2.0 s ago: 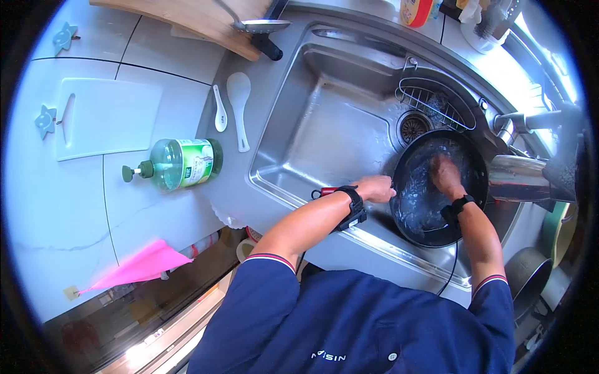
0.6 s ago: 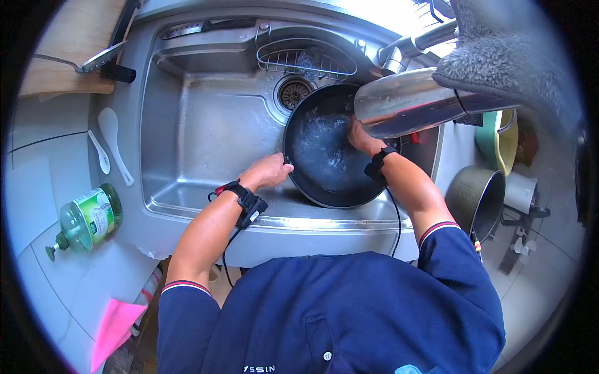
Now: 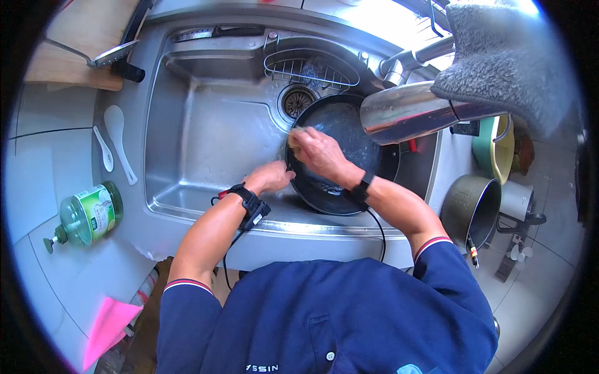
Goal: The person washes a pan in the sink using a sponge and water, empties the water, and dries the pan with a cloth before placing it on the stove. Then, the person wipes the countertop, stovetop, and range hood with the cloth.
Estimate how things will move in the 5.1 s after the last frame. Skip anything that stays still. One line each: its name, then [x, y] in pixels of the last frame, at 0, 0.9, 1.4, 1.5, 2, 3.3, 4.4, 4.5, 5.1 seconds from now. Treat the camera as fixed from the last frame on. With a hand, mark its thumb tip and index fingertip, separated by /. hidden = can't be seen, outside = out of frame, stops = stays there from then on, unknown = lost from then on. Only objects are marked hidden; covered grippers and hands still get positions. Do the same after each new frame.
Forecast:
black wok pan with red handles: [343, 155] [341, 155] [341, 155] [341, 154] [341, 156] [344, 158] [341, 155] [343, 155] [330, 159]
tan sponge: [296, 139] hidden hidden hidden [322, 104] [345, 209] [343, 161] [342, 157] hidden
right hand: [303, 152]/[296, 138] [367, 115]/[368, 108] [377, 115]/[378, 110] [368, 113]/[371, 107] [327, 110]/[324, 99] [352, 209]/[345, 206] [348, 151]/[346, 147] [350, 166]/[347, 161] [325, 130]/[326, 124]

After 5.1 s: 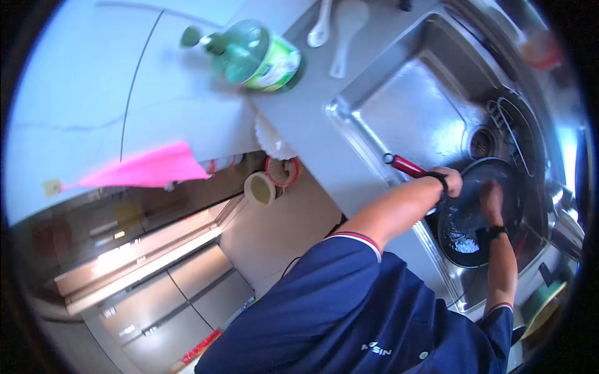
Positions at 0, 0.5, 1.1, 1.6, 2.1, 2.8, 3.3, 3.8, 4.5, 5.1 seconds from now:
black wok pan with red handles: [479, 212] [483, 219] [488, 218] [488, 218] [479, 219] [488, 219] [488, 223] [487, 219] [485, 221] [491, 223]
tan sponge: hidden hidden [477, 224] [472, 192] hidden hidden hidden [477, 208] [463, 223] [449, 238]
left hand: [445, 193]/[446, 192] [442, 197]/[439, 197] [448, 194]/[441, 197] [454, 194]/[442, 196] [448, 194]/[438, 194] [453, 201]/[443, 200] [456, 201]/[445, 201] [456, 197]/[447, 197] [457, 198]/[447, 198] [463, 208]/[460, 198]
right hand: [484, 186]/[487, 182] [462, 226]/[462, 225] [483, 231]/[483, 231] [483, 200]/[484, 196] [456, 234]/[456, 233] [496, 212]/[497, 208] [458, 215]/[460, 208] [487, 224]/[488, 220] [502, 192]/[502, 189] [467, 251]/[465, 246]

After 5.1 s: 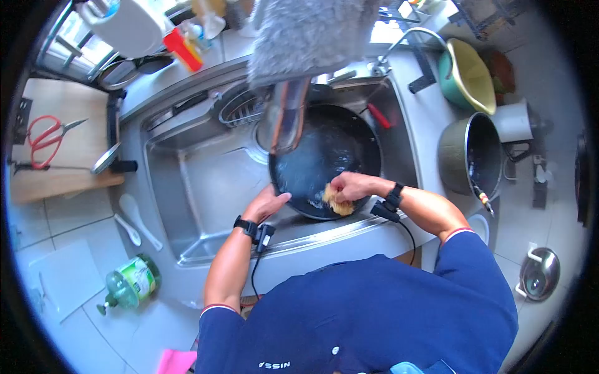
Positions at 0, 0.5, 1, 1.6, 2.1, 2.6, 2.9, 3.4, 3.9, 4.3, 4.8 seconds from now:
black wok pan with red handles: [325, 162] [321, 164] [323, 162] [323, 168] [328, 171] [313, 215] [287, 263] [274, 342] [278, 355] [271, 351] [269, 348]
tan sponge: [337, 199] [215, 175] stops
left hand: [290, 195]/[285, 192] [274, 212]/[266, 196] [276, 207]/[274, 204] [265, 209]/[265, 206] [258, 213]/[258, 211] [237, 266]/[241, 255] [225, 309]/[226, 297] [263, 371]/[258, 363] [291, 373]/[286, 368] [289, 367]/[285, 363] [288, 359]/[284, 357]
right hand: [336, 200]/[333, 198] [344, 120]/[350, 105] [366, 109]/[369, 106] [373, 112]/[375, 109] [384, 110]/[387, 106] [386, 133]/[387, 127] [363, 166]/[363, 158] [268, 287]/[271, 278] [243, 330]/[240, 320] [239, 332]/[238, 324] [240, 333]/[239, 328]

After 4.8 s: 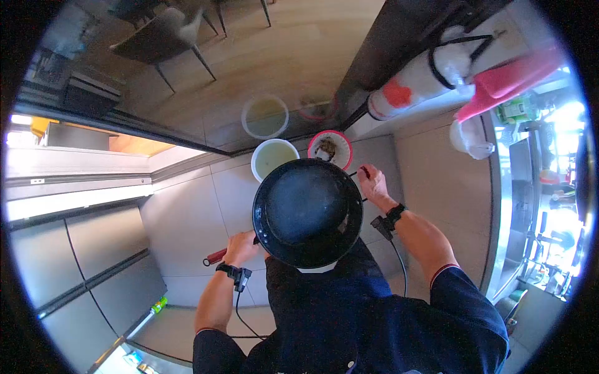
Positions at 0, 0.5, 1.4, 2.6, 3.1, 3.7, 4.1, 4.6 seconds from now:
black wok pan with red handles: [308, 213] [289, 205] [286, 202] [290, 193] [399, 200] [432, 196] [508, 223] [518, 202]
left hand: [259, 243]/[260, 235] [247, 223]/[247, 219] [240, 209]/[242, 208] [249, 229]/[248, 228] [330, 249]/[327, 258] [378, 222]/[370, 231] [482, 248]/[478, 256] [504, 217]/[503, 223]
right hand: [360, 171]/[361, 170] [332, 175]/[336, 174] [330, 176]/[335, 180] [341, 154]/[344, 158] [455, 146]/[450, 150] [487, 290]/[479, 289] [471, 344]/[463, 341] [504, 334]/[494, 335]

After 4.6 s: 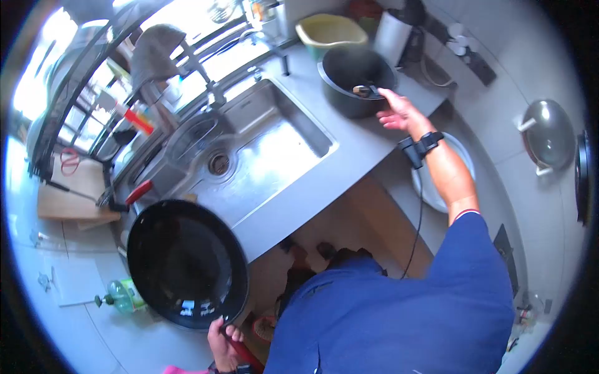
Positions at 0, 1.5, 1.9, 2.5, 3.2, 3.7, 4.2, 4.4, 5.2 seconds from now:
black wok pan with red handles: [187, 264] [183, 216] [206, 182] [215, 180] [211, 177] [209, 176] [209, 178] [213, 178] [218, 171]
dark round pot with spatula: [357, 79] [251, 174] hidden hidden hidden hidden hidden hidden hidden
faucet lever: hidden [222, 95] [216, 95] [207, 95] stops
left hand: [218, 319]/[225, 329] [205, 268]/[211, 274] [215, 239]/[217, 244] [220, 232]/[221, 238] [218, 230]/[219, 236] [217, 229]/[217, 234] [215, 229]/[216, 236] [214, 229]/[214, 235] [205, 218]/[203, 224]
right hand: [380, 88]/[383, 99] [261, 153]/[269, 154] [209, 89]/[211, 96] [175, 151]/[179, 158] [217, 98]/[216, 97] [216, 95]/[216, 96] [216, 98]/[217, 97] [222, 102]/[226, 98] [256, 145]/[261, 151]

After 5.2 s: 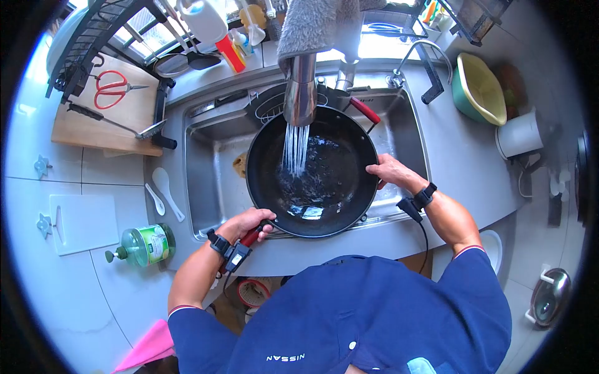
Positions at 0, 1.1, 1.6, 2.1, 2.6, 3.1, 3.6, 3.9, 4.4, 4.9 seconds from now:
black wok pan with red handles: [313, 172] [316, 169] [312, 176] [310, 171] [313, 171] [313, 171] [329, 179] [352, 191] [380, 202] [385, 200]
left hand: [274, 215]/[270, 222] [266, 190]/[261, 212] [264, 200]/[258, 219] [263, 202]/[260, 213] [265, 202]/[261, 213] [264, 202]/[261, 213] [274, 213]/[270, 225] [298, 228]/[294, 240] [325, 239]/[318, 251] [332, 243]/[313, 256]
right hand: [368, 168]/[366, 173] [377, 183]/[374, 188] [371, 182]/[366, 185] [366, 179]/[362, 182] [373, 115]/[373, 114] [369, 122]/[374, 121] [396, 118]/[391, 116] [418, 119]/[411, 115] [434, 114]/[430, 108] [438, 88]/[429, 86]

